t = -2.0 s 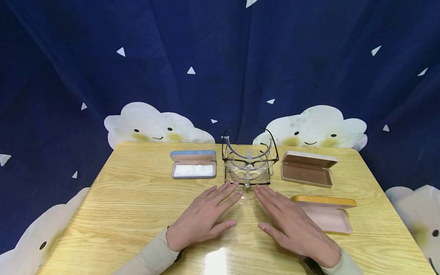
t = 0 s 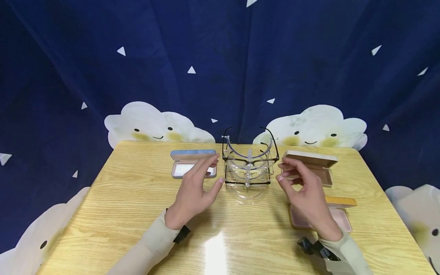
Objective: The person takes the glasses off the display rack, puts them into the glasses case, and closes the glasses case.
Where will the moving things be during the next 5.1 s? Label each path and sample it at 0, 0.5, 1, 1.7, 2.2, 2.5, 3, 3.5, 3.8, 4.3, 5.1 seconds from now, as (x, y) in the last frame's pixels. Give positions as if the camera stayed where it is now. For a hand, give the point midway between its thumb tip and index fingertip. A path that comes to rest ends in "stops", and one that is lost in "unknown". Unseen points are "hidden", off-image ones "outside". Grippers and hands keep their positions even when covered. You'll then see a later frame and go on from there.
left hand: (223, 166) (223, 156) (225, 153) (225, 155) (226, 155) (225, 154) (223, 153) stops
right hand: (281, 168) (282, 160) (279, 153) (277, 155) (277, 154) (278, 154) (281, 154) (280, 156) (279, 158) (278, 161) (276, 166)

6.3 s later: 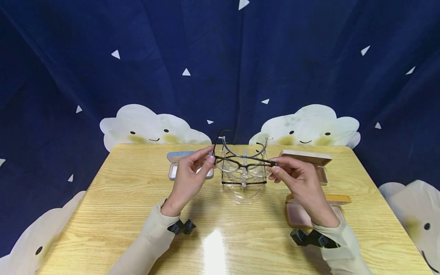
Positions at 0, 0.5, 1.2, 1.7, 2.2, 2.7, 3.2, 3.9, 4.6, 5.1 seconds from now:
black-framed glasses: (244, 165) (244, 166) (244, 166) (244, 166) (245, 166) (245, 166) (246, 166) (243, 167) (246, 170) (256, 178)
left hand: (216, 152) (216, 152) (216, 153) (216, 153) (220, 154) (220, 158) (222, 161) (219, 160) (222, 165) (231, 177)
right hand: (272, 165) (273, 165) (273, 165) (273, 165) (274, 164) (275, 164) (276, 162) (274, 163) (276, 166) (284, 175)

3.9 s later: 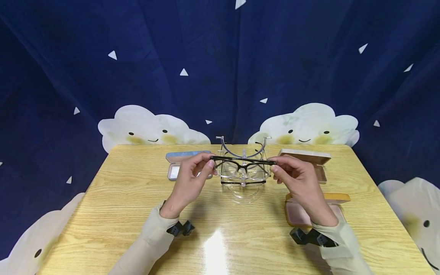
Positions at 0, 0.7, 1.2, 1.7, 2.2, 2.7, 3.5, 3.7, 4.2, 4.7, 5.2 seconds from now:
black-framed glasses: (242, 167) (245, 169) (255, 177) (263, 189) (272, 200) (281, 205) (306, 209) (312, 213) (319, 211) (312, 207) (310, 207)
left hand: (218, 161) (221, 166) (230, 177) (237, 190) (245, 203) (258, 203) (281, 208) (287, 211) (295, 211) (289, 204) (288, 204)
right hand: (272, 163) (275, 165) (283, 174) (290, 186) (298, 197) (306, 201) (326, 204) (332, 209) (339, 208) (332, 205) (333, 204)

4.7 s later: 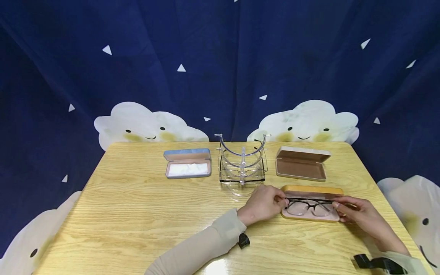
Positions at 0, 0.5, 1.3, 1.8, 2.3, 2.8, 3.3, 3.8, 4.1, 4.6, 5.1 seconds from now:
left hand: (288, 202) (287, 203) (285, 202) (279, 201) (286, 192) (287, 192) (287, 199) (283, 199) (286, 202) (285, 207) (285, 196)
right hand: (332, 203) (332, 202) (334, 202) (336, 203) (340, 196) (337, 197) (341, 199) (333, 204) (334, 201) (333, 201) (337, 198)

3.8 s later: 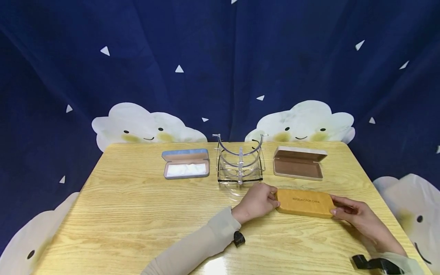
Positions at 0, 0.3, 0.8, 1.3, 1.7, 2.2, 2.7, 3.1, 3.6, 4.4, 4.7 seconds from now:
left hand: (281, 199) (284, 201) (283, 206) (282, 195) (277, 194) (254, 186) (229, 173) (218, 161) (219, 164) (222, 165) (223, 165)
right hand: (330, 202) (331, 200) (330, 199) (334, 197) (325, 191) (313, 189) (297, 181) (285, 173) (270, 163) (264, 163) (266, 162)

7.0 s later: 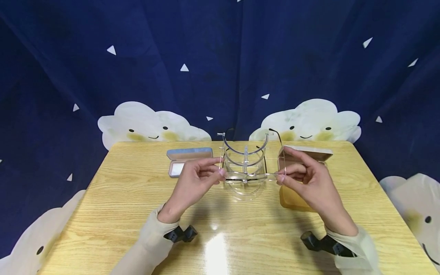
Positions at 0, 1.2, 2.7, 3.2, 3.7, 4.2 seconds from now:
right hand: (281, 164) (279, 165) (277, 170) (277, 172) stops

